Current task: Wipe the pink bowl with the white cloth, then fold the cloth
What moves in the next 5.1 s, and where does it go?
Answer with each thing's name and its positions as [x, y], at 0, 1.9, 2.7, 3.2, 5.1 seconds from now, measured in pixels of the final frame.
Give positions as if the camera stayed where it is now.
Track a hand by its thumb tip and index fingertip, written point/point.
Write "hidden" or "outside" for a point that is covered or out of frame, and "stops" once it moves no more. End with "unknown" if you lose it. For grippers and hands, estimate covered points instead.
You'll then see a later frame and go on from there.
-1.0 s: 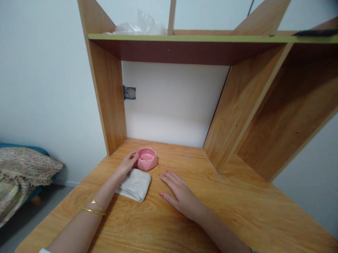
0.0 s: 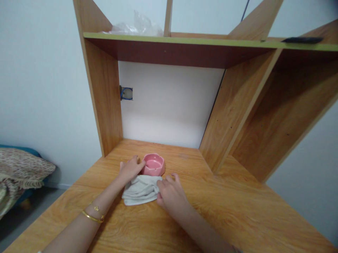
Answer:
pink faceted bowl: [154, 165] [160, 188] [169, 176] [167, 169] [172, 167]
white cloth: [142, 190] [171, 176] [179, 188] [177, 182] [179, 186]
left hand: [144, 161]/[140, 161] [158, 168]/[154, 176] [162, 172]/[162, 163] [174, 189]/[159, 159] [175, 194]/[163, 163]
right hand: [161, 192]/[159, 189] [171, 176]/[172, 180] [179, 174]/[182, 164] [172, 174]/[174, 168] [181, 171]/[187, 159]

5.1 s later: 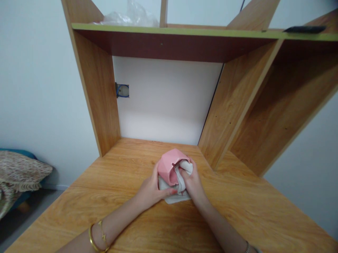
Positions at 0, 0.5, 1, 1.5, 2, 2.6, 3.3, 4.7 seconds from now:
pink faceted bowl: [171, 165] [167, 171] [166, 176] [167, 177] [167, 173] [167, 166] [164, 174] [163, 177]
white cloth: [179, 184] [178, 189] [178, 191] [179, 191] [178, 189] [175, 189] [176, 193] [175, 194]
left hand: [176, 192]/[162, 161] [168, 188]/[160, 162] [167, 191]/[162, 164] [168, 195]/[163, 164] [172, 191]/[157, 158] [171, 185]/[163, 166] [165, 184]/[161, 167] [163, 185]/[161, 162]
right hand: [181, 168]/[187, 157] [177, 174]/[185, 158] [177, 172]/[188, 154] [177, 175]/[184, 156] [179, 173]/[183, 158] [177, 171]/[180, 160] [177, 176]/[183, 158] [176, 179]/[178, 159]

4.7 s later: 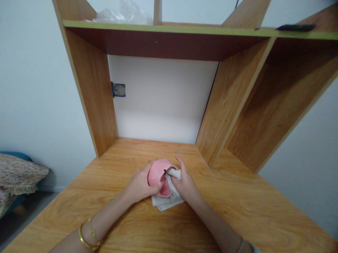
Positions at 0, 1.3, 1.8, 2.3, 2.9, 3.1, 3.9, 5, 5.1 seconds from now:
pink faceted bowl: [160, 176] [162, 166] [161, 175] [161, 176] [163, 167] [163, 167] [162, 174] hidden hidden
left hand: [160, 184]/[159, 161] [165, 186]/[155, 158] [161, 188]/[156, 159] [163, 190]/[157, 160] [168, 189]/[153, 156] [169, 191]/[153, 156] [163, 191]/[157, 158] unknown
right hand: [173, 178]/[175, 158] [174, 171]/[180, 157] [173, 174]/[180, 155] [174, 175]/[176, 158] [176, 172]/[178, 157] [175, 171]/[178, 156] [171, 173]/[180, 156] [176, 166]/[178, 160] [174, 168]/[174, 163]

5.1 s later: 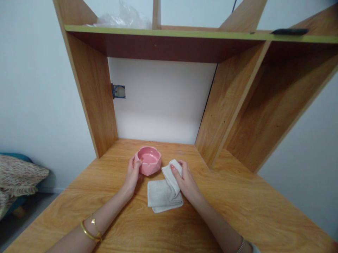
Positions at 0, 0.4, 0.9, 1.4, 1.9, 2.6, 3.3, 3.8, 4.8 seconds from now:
pink faceted bowl: hidden [152, 159] [161, 165] [177, 161] [197, 162] [198, 159] [199, 162] stops
white cloth: [167, 190] [156, 206] [157, 208] [160, 205] [159, 204] [159, 204] [156, 207] [162, 201] [174, 204]
right hand: [173, 169]/[174, 164] [164, 178]/[156, 180] [171, 168]/[171, 160] [188, 165]/[182, 158] [206, 162]/[204, 155] [192, 162]/[187, 158] [160, 190]/[162, 169] [170, 173]/[172, 168] [177, 166]/[177, 162]

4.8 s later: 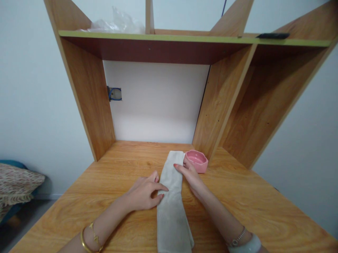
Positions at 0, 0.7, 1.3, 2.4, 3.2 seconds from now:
white cloth: [173, 202] [164, 195] [164, 197] hidden [213, 183]
left hand: [162, 196]/[169, 191] [149, 175]/[155, 169] [155, 183]/[156, 179] [152, 184]/[156, 184] [150, 185]/[153, 187]
right hand: [174, 166]/[175, 161] [172, 201]/[168, 195] [170, 181]/[162, 180] unknown

